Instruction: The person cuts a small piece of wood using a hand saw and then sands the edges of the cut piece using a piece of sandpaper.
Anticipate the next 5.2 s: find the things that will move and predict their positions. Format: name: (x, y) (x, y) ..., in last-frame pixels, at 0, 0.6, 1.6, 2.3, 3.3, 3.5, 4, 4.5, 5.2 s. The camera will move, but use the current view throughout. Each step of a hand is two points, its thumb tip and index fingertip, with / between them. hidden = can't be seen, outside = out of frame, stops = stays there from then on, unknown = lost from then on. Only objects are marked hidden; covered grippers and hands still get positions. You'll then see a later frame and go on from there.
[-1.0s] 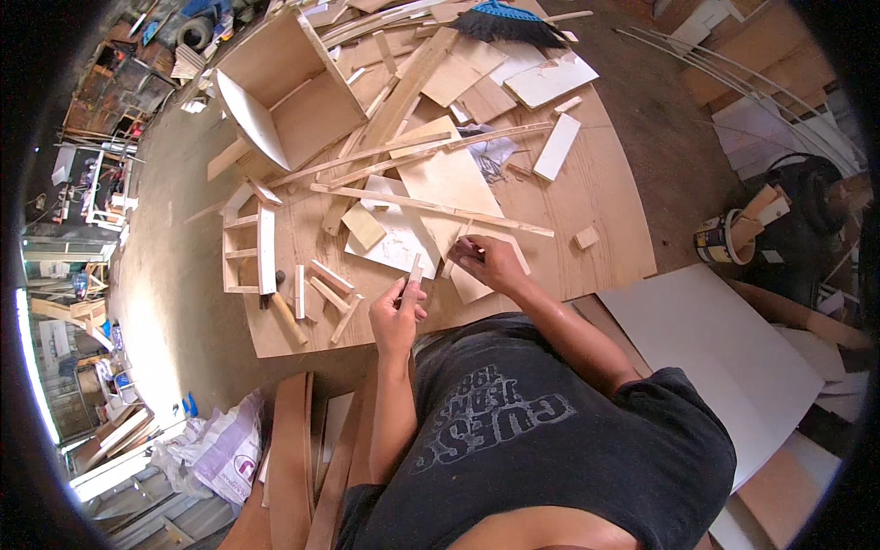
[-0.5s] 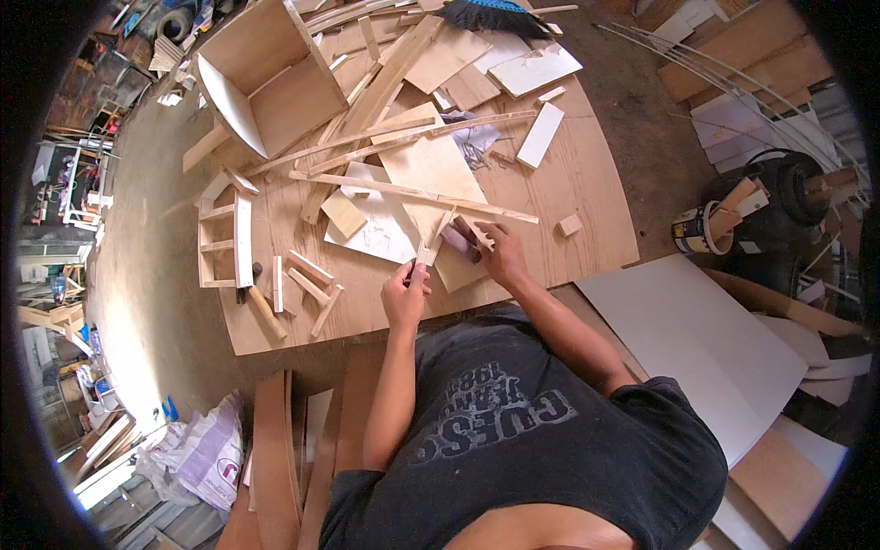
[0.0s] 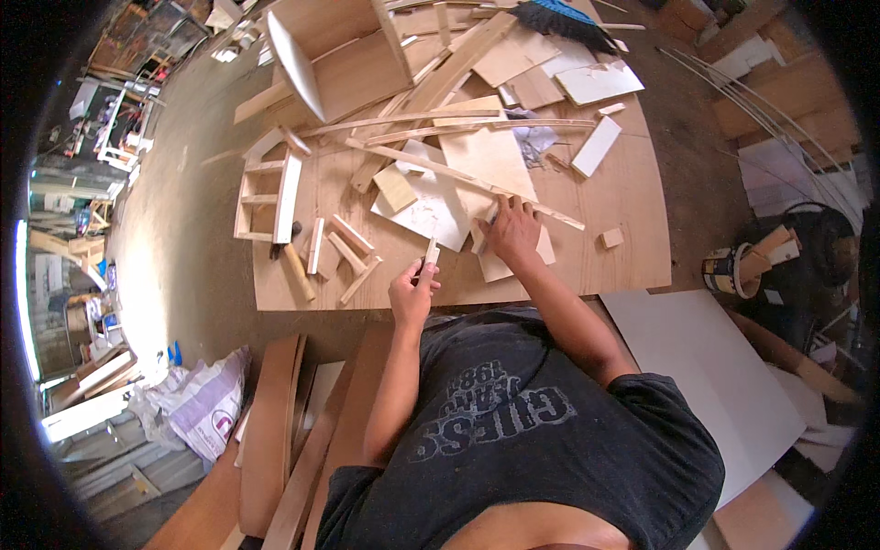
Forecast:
white-edged wood strip: (430, 256) (349, 259) (340, 255) (310, 253) (310, 253) (310, 253) (310, 253) (345, 256) (345, 254)
short wood strip: (483, 238) (438, 220) (404, 274) (401, 246) (390, 234) hidden hidden hidden (436, 238)
pale wood strip with angled ends: (360, 280) (360, 280) (360, 280) (373, 251) (352, 247) (346, 231) (343, 226) (403, 248) (396, 247)
left hand: (429, 264)/(431, 260) (361, 265)/(355, 260) (369, 294)/(366, 282) (363, 271)/(365, 248) (347, 266)/(346, 237) (326, 254)/(326, 230) (319, 243)/(325, 227) (352, 269)/(350, 254) (351, 278)/(345, 264)
right hand: (484, 221)/(501, 198) (439, 230)/(433, 200) (402, 280)/(403, 264) (401, 255)/(390, 229) (374, 237)/(381, 222) (378, 221)/(386, 206) (370, 218)/(380, 203) (431, 243)/(440, 236) (429, 238)/(437, 225)

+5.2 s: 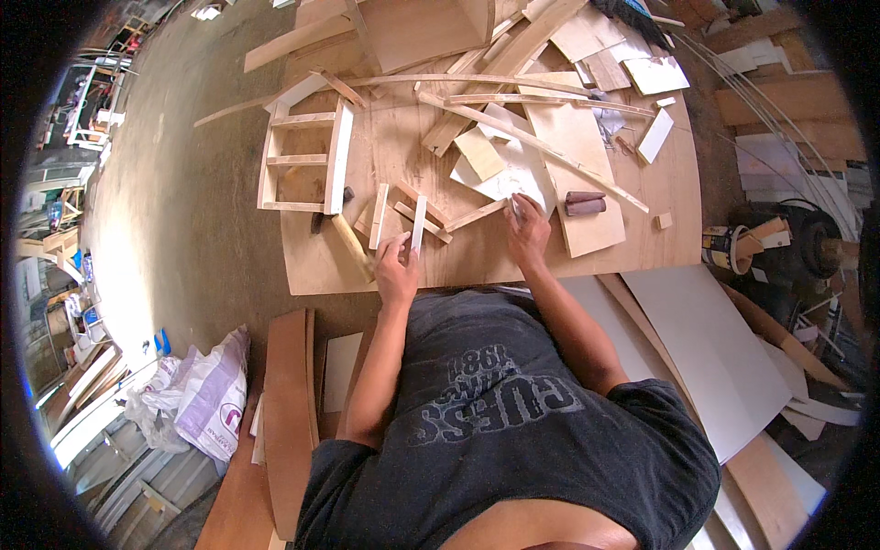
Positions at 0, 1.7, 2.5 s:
white-edged wood strip: (418, 224) (429, 214) (527, 227)
short wood strip: (516, 209) (485, 211) (561, 213)
left hand: (417, 250)/(409, 235) (417, 232)/(417, 209) (487, 250)/(498, 221)
right hand: (509, 209)/(516, 195) (483, 233)/(489, 201) (548, 220)/(557, 196)

